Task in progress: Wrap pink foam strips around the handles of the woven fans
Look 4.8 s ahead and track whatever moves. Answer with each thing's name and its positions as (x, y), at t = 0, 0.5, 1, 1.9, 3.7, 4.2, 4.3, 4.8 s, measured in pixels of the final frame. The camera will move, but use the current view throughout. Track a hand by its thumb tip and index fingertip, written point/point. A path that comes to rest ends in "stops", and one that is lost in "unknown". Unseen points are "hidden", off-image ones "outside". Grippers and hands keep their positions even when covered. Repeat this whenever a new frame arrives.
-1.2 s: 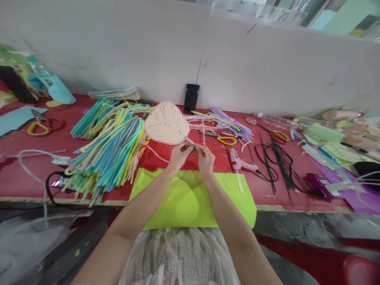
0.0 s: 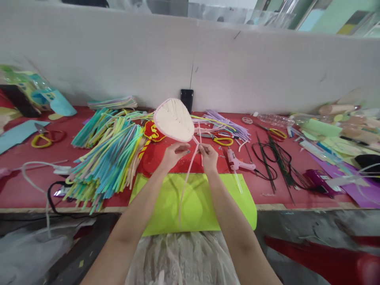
cream woven fan with pink rim: (175, 121) (156, 136) (154, 142) (158, 139) stops
long pink fuzzy strip: (187, 177) (182, 194) (206, 202) (175, 194) (172, 189) (179, 200) (194, 207) (225, 141)
right hand: (200, 146)/(199, 146) (191, 151)/(189, 151) (190, 153)/(188, 152) (193, 151)/(190, 151) (187, 155)/(185, 150) (188, 154)/(185, 153) (188, 154)/(185, 152) (190, 150)/(191, 151)

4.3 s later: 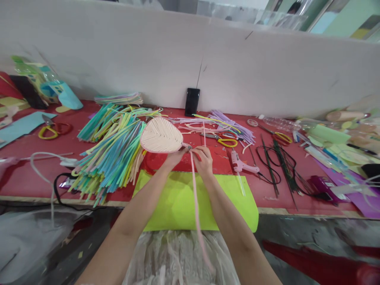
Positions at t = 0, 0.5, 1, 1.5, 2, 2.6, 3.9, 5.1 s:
cream woven fan with pink rim: (161, 137) (163, 136) (164, 137) (162, 136) (162, 135) (164, 134) (162, 138) (172, 119)
long pink fuzzy strip: (197, 206) (231, 142) (219, 144) (225, 148) (228, 143) (236, 154) (216, 135) (226, 159)

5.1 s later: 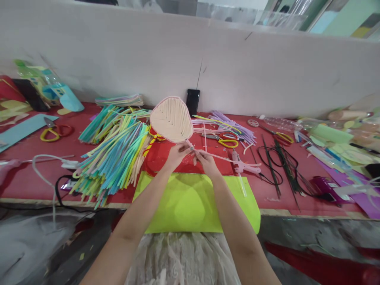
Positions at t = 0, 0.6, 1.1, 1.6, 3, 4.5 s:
cream woven fan with pink rim: (172, 120) (173, 120) (173, 120) (173, 122) (179, 120) (191, 105)
long pink fuzzy strip: (227, 160) (226, 172) (229, 179) (223, 165) (206, 139) (204, 137)
left hand: (193, 148)/(192, 150) (190, 146)/(191, 145) (191, 148)/(190, 147) (191, 148)/(191, 149) (196, 147)/(199, 146) (205, 141)/(206, 142)

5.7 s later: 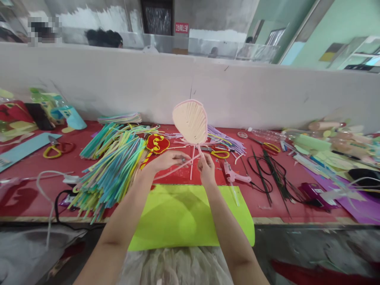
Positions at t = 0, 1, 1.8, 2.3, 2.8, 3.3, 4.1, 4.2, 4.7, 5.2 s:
cream woven fan with pink rim: (191, 123) (174, 129) (168, 138) (170, 132) (168, 132) (167, 135) (168, 134) (169, 134) (174, 129) (188, 123)
long pink fuzzy strip: (173, 170) (166, 194) (212, 135) (210, 144) (204, 157) (195, 151) (192, 150) (192, 151) (192, 157) (159, 177)
left hand: (187, 161)/(191, 159) (191, 159)/(189, 159) (191, 161)/(188, 160) (192, 160)/(189, 159) (188, 163)/(191, 160) (187, 163)/(191, 159) (188, 161)/(192, 159) (189, 160)/(193, 158) (191, 158)/(194, 156) (194, 159)/(196, 157)
right hand: (202, 156)/(201, 157) (192, 159)/(191, 161) (191, 161)/(190, 164) (192, 161)/(191, 163) (190, 162)/(190, 164) (190, 162)/(191, 165) (190, 161)/(191, 166) (191, 161)/(192, 166) (195, 160)/(194, 164) (198, 158)/(198, 161)

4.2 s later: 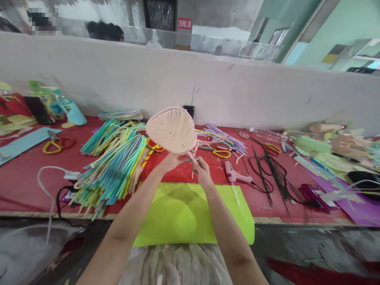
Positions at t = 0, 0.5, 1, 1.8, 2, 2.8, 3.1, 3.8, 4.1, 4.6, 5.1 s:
cream woven fan with pink rim: (172, 131) (178, 127) (192, 121) (190, 120) (183, 121) (195, 118) (202, 122) (199, 137) (201, 137) (201, 138) (212, 137)
long pink fuzzy strip: (195, 150) (195, 156) (162, 175) (158, 174) (156, 176) (154, 175) (154, 176) (149, 179) (150, 176) (155, 173) (164, 150)
left hand: (192, 159)/(196, 157) (194, 156)/(197, 154) (197, 158)/(199, 156) (192, 151)/(195, 152) (193, 151)/(193, 151) (191, 150)/(194, 152) (191, 159)/(193, 155) (193, 165)/(194, 162) (192, 161)/(193, 163) (191, 162)/(193, 160) (188, 165)/(186, 160)
right hand: (194, 160)/(194, 165) (198, 159)/(197, 162) (202, 156)/(201, 159) (199, 156)/(198, 163) (196, 158)/(194, 164) (191, 164)/(189, 167) (189, 165)/(189, 169) (195, 153)/(193, 157) (195, 153)/(193, 155) (195, 153)/(193, 156) (206, 149)/(204, 152)

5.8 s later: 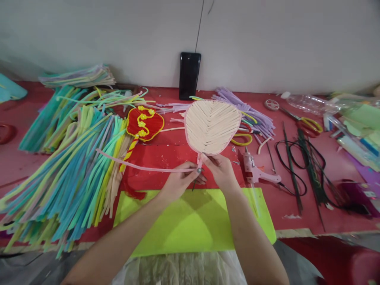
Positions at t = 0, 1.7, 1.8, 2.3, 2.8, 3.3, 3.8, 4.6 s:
cream woven fan with pink rim: (212, 127) (237, 135) (240, 135) (251, 136) (248, 139) (246, 135) (238, 135) (214, 132)
long pink fuzzy strip: (145, 168) (116, 174) (135, 210) (207, 207) (199, 209) (205, 207) (218, 215) (210, 210)
left hand: (204, 170)/(201, 172) (188, 166)/(192, 163) (187, 166)/(193, 163) (197, 170)/(198, 170) (204, 173)/(206, 174) (206, 184)/(207, 171) (205, 172)/(203, 184) (194, 169)/(193, 181)
right hand: (202, 157)/(198, 159) (203, 155)/(203, 153) (205, 154)/(205, 153) (209, 153)/(209, 152) (214, 152)/(211, 157) (216, 153)/(212, 157) (208, 160)/(206, 156) (269, 171)/(265, 161)

